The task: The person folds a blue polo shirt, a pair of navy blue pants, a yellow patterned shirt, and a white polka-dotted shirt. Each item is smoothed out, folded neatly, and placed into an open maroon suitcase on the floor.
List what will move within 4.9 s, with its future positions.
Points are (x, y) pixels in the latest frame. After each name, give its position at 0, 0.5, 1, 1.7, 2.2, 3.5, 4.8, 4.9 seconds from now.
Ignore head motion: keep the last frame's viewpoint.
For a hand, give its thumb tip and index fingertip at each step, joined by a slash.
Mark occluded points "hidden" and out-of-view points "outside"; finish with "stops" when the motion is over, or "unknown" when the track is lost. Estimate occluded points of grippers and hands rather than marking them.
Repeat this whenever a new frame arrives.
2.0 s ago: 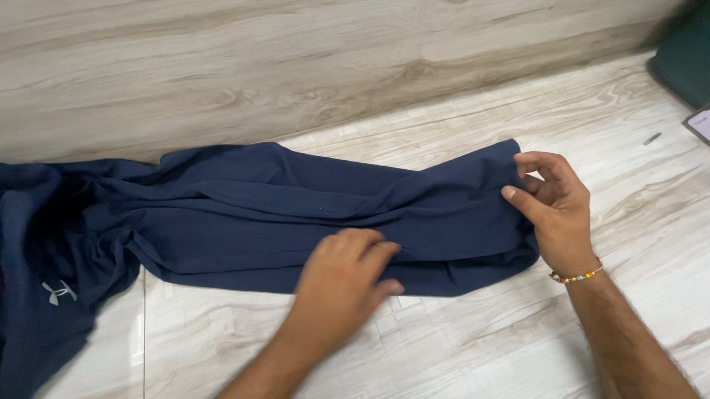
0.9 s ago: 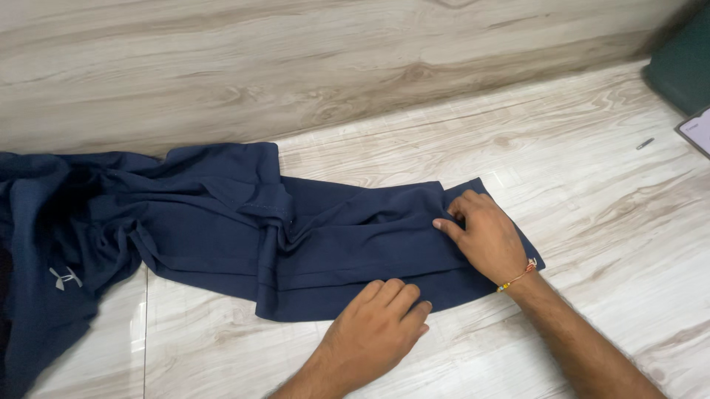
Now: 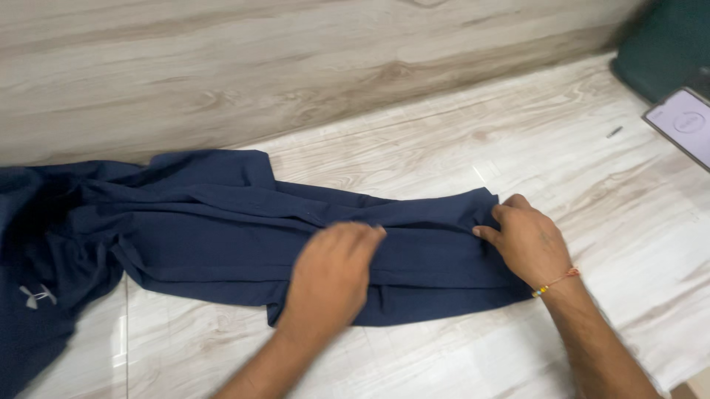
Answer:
navy blue pants: (227, 235) (239, 223) (315, 233) (327, 220) (359, 229) (369, 275) (301, 197) (211, 167)
left hand: (363, 253)/(375, 231) (349, 209)/(325, 165) (305, 219)/(296, 186) (346, 294)/(330, 249) (262, 299)/(223, 236) (372, 202)/(372, 177) (201, 116)/(220, 120) (56, 54)/(96, 61)
right hand: (473, 230)/(497, 224) (566, 204)/(580, 183) (583, 164)/(598, 133) (539, 203)/(579, 197) (515, 151)/(535, 127) (343, 376)/(343, 350) (336, 179)/(342, 125) (261, 143)/(254, 90)

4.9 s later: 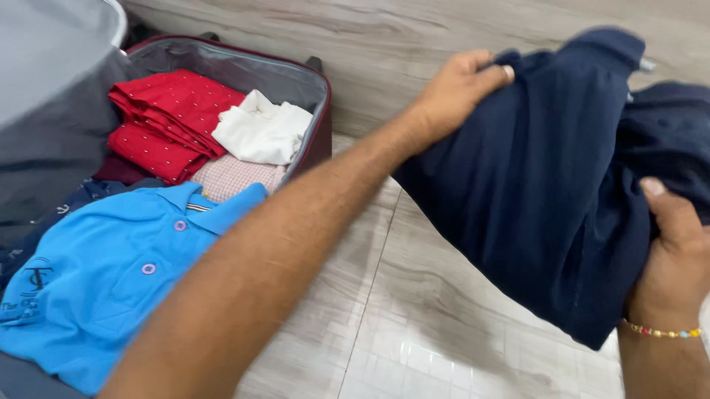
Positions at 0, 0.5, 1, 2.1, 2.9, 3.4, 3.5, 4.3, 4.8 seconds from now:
navy blue pants: (549, 183) (100, 92) (107, 175) hidden hidden hidden hidden (345, 164) (345, 164)
yellow patterned shirt: hidden hidden hidden outside outside outside outside (520, 281) (506, 297)
left hand: (507, 72)/(509, 83) outside/(100, 24) (126, 116)/(113, 75) outside outside outside outside (440, 218)/(424, 199) (405, 178)/(399, 183)
right hand: (642, 191)/(654, 153) (224, 67)/outside (211, 225)/(237, 198) outside outside outside outside (454, 286)/(445, 286) (569, 342)/(601, 372)

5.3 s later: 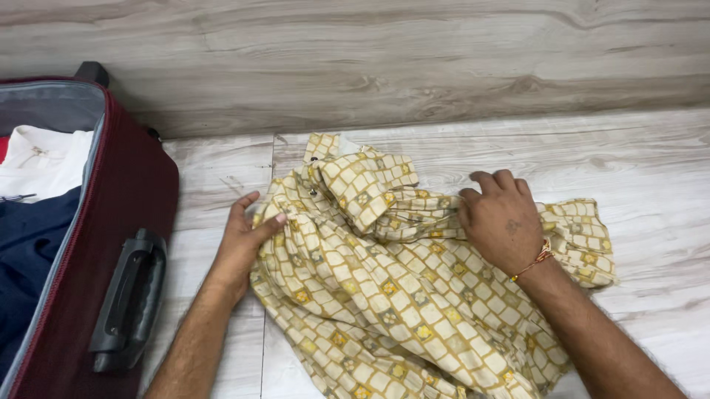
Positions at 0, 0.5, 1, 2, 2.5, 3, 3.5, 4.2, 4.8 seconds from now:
yellow patterned shirt: (405, 277) (387, 229) (415, 198) (379, 156) (446, 52) (409, 236) (404, 198) (406, 204) (394, 197)
left hand: (285, 222)/(258, 200) (248, 184)/(242, 155) (233, 169)/(237, 117) (375, 138)/(399, 125) (388, 71)/outside (356, 307)/(359, 268) (357, 152)/(328, 130) (388, 211)/(380, 178) (371, 175)/(336, 156)
right hand: (453, 212)/(462, 197) (485, 119)/(480, 110) (611, 174)/(588, 111) (402, 130)/(412, 110) outside (441, 308)/(437, 285) (464, 185)/(478, 166) (424, 221)/(447, 183) (413, 194)/(462, 161)

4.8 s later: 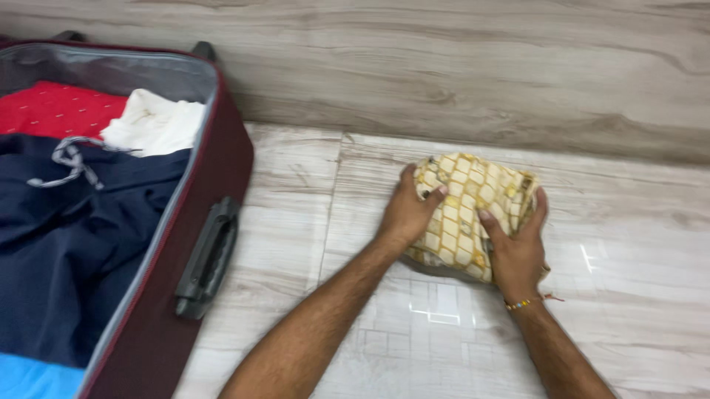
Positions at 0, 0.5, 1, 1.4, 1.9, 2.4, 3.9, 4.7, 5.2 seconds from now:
yellow patterned shirt: (468, 213) (459, 140) (119, 89) (140, 127) (158, 138) (166, 141) hidden hidden hidden
left hand: (443, 187)/(409, 163) (427, 100)/(427, 59) (52, 30)/(63, 5) (94, 81)/(84, 54) (157, 142)/(160, 95) (159, 146)/(162, 105) outside outside outside
right hand: (483, 213)/(538, 191) (486, 161)/(517, 126) (151, 103)/(145, 37) (180, 143)/(203, 117) (213, 146)/(206, 133) (209, 149)/(203, 135) outside outside outside

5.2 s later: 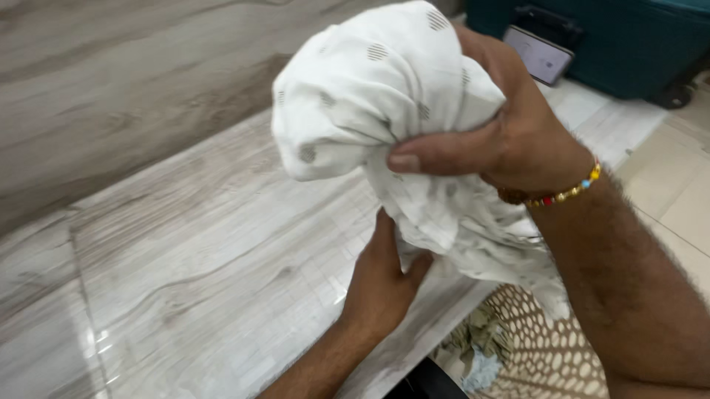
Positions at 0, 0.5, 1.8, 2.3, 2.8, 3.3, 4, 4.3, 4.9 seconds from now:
white polka-dotted shirt: (410, 144) (147, 93) (226, 251) (242, 245) (179, 232) (242, 227) (243, 206) (264, 204) (269, 202)
left hand: (425, 253)/(394, 197) outside (152, 298)/(123, 264) (99, 300)/(60, 306) outside (67, 270)/(29, 286) (174, 146)/(162, 142) (321, 189)/(311, 176) (220, 213)/(199, 212)
right hand: (422, 155)/(408, 59) outside (311, 187)/(311, 170) (345, 179)/(349, 148) (385, 106)/(380, 103) (331, 156)/(337, 135) (233, 286)/(231, 268) (213, 302)/(224, 266) (303, 199)/(322, 148)

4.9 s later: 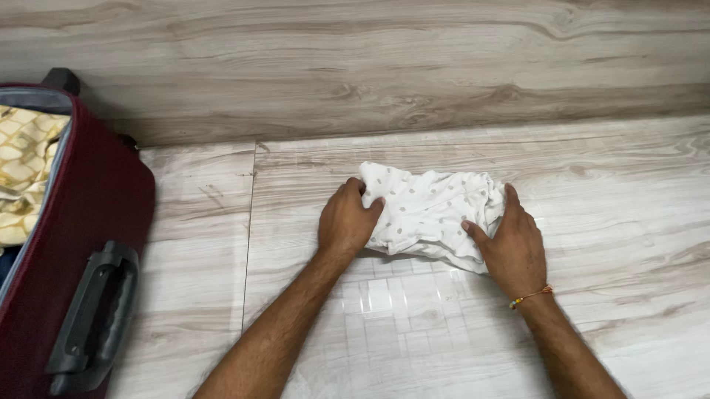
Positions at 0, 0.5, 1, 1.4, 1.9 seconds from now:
white polka-dotted shirt: (430, 213) (353, 149) outside outside outside
left hand: (383, 203)/(361, 191) (273, 91)/(246, 54) outside outside outside
right hand: (464, 226)/(511, 186) (394, 156)/(416, 108) outside outside (27, 391)/(21, 338)

